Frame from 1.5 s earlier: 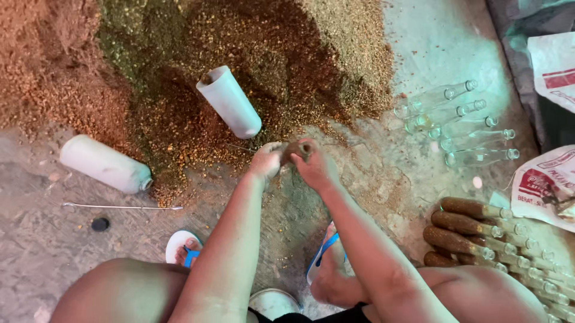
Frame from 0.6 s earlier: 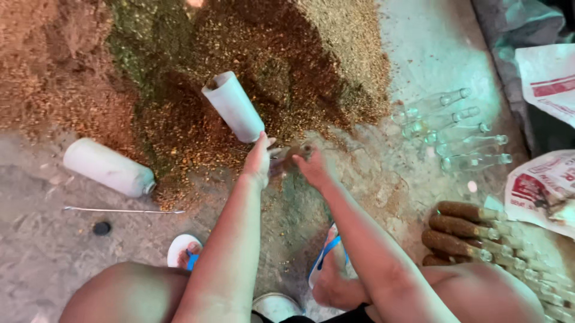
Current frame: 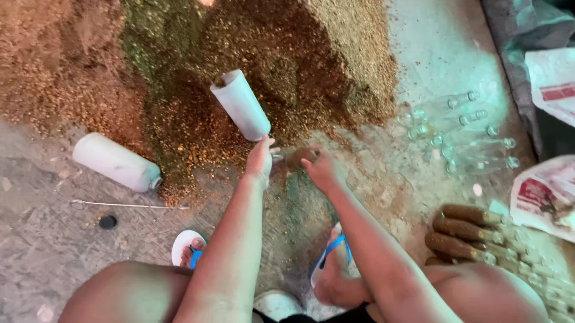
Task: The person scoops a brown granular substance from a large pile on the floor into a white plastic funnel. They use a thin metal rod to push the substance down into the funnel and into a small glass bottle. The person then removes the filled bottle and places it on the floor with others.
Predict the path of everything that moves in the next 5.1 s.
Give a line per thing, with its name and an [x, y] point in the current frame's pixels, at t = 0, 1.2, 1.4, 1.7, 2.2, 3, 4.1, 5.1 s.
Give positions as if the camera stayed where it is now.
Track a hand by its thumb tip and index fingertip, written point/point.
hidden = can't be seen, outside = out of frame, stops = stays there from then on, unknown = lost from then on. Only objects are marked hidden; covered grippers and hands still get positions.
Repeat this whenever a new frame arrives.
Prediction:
glass bottle filled with brown granules: [298, 158] [267, 156] [249, 160] [213, 150] [159, 136] [191, 130] [189, 131] [223, 132]
left hand: [267, 134]/[274, 140] [289, 152]/[267, 143] [273, 155]/[248, 146] [231, 146]/[221, 135] [175, 138]/[152, 132] [199, 139]/[182, 126] [194, 140]/[178, 128] [235, 138]/[220, 123]
right hand: [302, 161]/[311, 150] [291, 128]/[266, 115] [270, 130]/[244, 118] [244, 114]/[214, 103] [204, 129]/[203, 131] [197, 107]/[182, 84] [196, 113]/[186, 98] [239, 115]/[228, 120]

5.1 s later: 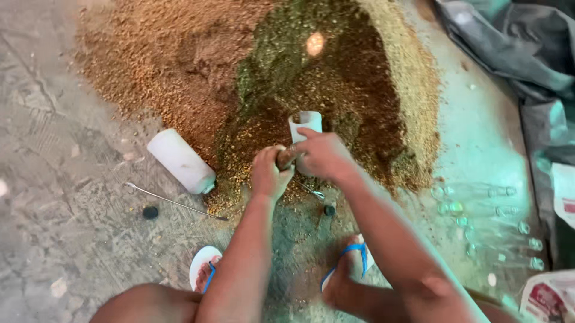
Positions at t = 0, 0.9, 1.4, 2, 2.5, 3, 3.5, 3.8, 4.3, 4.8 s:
glass bottle filled with brown granules: [284, 160] [341, 206] [339, 205] [340, 210] [349, 206] [342, 210] [343, 209] [352, 206] [357, 205] [373, 196]
left hand: [293, 168]/[284, 152] [338, 214]/[338, 205] [340, 192]/[336, 198] [337, 190]/[337, 198] [348, 183]/[345, 189] [334, 183]/[336, 191] [336, 187]/[338, 195] [354, 228]/[353, 200] [378, 227]/[365, 203] [373, 220]/[373, 191]
right hand: [310, 151]/[296, 152] [341, 215]/[348, 204] [339, 212]/[345, 201] [340, 213]/[347, 204] [347, 211]/[356, 204] [346, 212]/[353, 205] [346, 214]/[355, 205] [349, 206]/[356, 203] [390, 193]/[373, 172] [375, 190]/[389, 165]

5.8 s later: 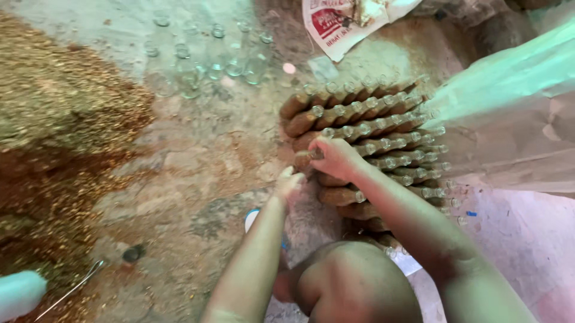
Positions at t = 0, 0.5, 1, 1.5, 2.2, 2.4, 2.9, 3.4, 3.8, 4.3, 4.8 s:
clear glass bottle: [187, 79] [187, 79] [187, 79] [187, 79] [44, 232] outside outside outside outside outside outside
white plastic funnel: [18, 294] [18, 294] [18, 294] [18, 294] [18, 294] [18, 294] outside outside outside [38, 253] [17, 241]
left hand: [307, 178]/[298, 170] [315, 181]/[311, 176] [250, 144]/[241, 135] [191, 117]/[180, 106] [62, 205]/[33, 189] outside outside outside outside [1, 314]/outside outside
right hand: [308, 162]/[310, 147] [324, 167]/[327, 161] [269, 139]/[274, 130] [191, 88]/[179, 65] [38, 224]/outside outside [48, 274]/[29, 229] [16, 288]/outside [25, 280]/outside [68, 266]/[45, 231] [41, 251]/[19, 215]

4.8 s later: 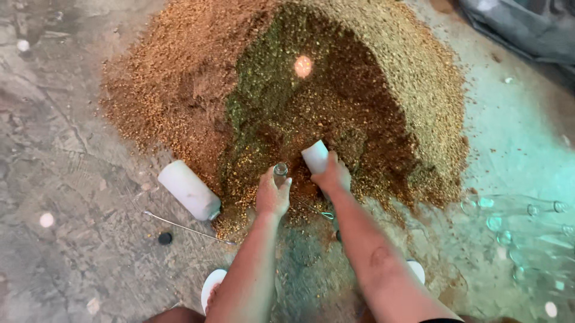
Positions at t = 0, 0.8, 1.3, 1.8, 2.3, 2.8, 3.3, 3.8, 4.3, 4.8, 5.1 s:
clear glass bottle: [279, 179] [292, 189] [295, 194] [290, 195] [296, 196] [287, 208] [272, 217] [274, 224] [278, 234] hidden hidden
white plastic funnel: [317, 160] [336, 132] [326, 139] [324, 137] [335, 135] [310, 157] [287, 178] [283, 168] [268, 184] [263, 193] [267, 194]
thin metal rod with loop handle: [318, 213] [318, 213] [318, 213] [318, 213] [318, 213] [318, 213] [318, 213] [318, 213] [318, 213] [318, 213] [304, 202]
left hand: [289, 179]/[282, 174] [299, 186]/[292, 171] [307, 186]/[298, 176] [303, 183]/[294, 174] [302, 189]/[297, 174] [296, 193]/[291, 185] [277, 212]/[273, 200] [275, 195]/[268, 181] [292, 196]/[250, 153] [288, 211]/[252, 163] [295, 213]/[253, 162]
right hand: [315, 175]/[334, 154] [313, 158]/[349, 115] [301, 167]/[327, 120] [296, 164]/[326, 117] [316, 152]/[337, 120] [289, 189]/[312, 140] [276, 210]/[294, 169] [271, 197]/[288, 156] [277, 216]/[282, 178] [316, 209]/[320, 200] [318, 209]/[321, 202]

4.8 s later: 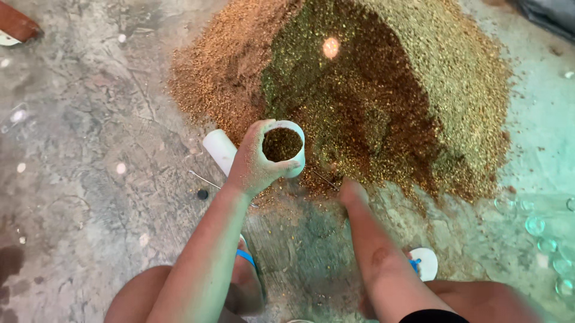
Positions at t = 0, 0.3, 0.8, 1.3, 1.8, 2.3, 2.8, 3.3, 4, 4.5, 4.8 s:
white plastic funnel: [283, 149] [286, 148] [290, 145] [294, 145] [294, 140] [294, 142] [292, 146] [288, 155] stops
thin metal rod with loop handle: [325, 180] [325, 179] [326, 168] [329, 147] [298, 71] [224, 148] [259, 172] [258, 197] [236, 227] [248, 208] [245, 213]
left hand: [301, 163]/[276, 122] [305, 162]/[276, 121] [305, 153]/[277, 122] [311, 154]/[277, 121] [309, 150]/[281, 119] [310, 155]/[284, 123] [306, 158]/[277, 129] [304, 165]/[279, 134] [306, 168]/[280, 133] [303, 170]/[277, 137] [307, 163]/[278, 126]
right hand: [340, 193]/[345, 186] [342, 194]/[346, 190] [355, 165]/[358, 170] [405, 44]/[398, 47] outside [283, 82]/[282, 90] [291, 110]/[290, 115] [276, 136]/[280, 131] [294, 142]/[298, 140] [290, 125]/[289, 121] [288, 130]/[287, 126]

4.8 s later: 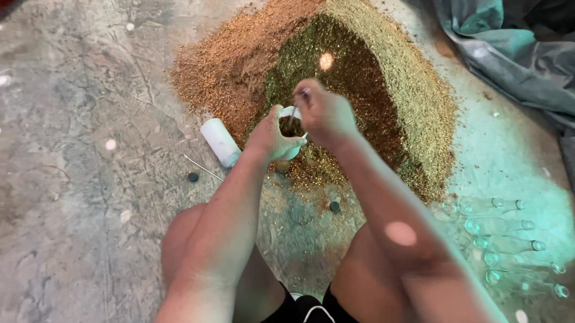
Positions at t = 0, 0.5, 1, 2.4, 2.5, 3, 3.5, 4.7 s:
right hand: [300, 97]/[300, 95] [300, 99]/[301, 95] [286, 116]/[284, 113] [306, 95]/[302, 90] [314, 90]/[311, 86] [298, 110]/[297, 106] [301, 95]/[298, 92] [310, 91]/[307, 90]

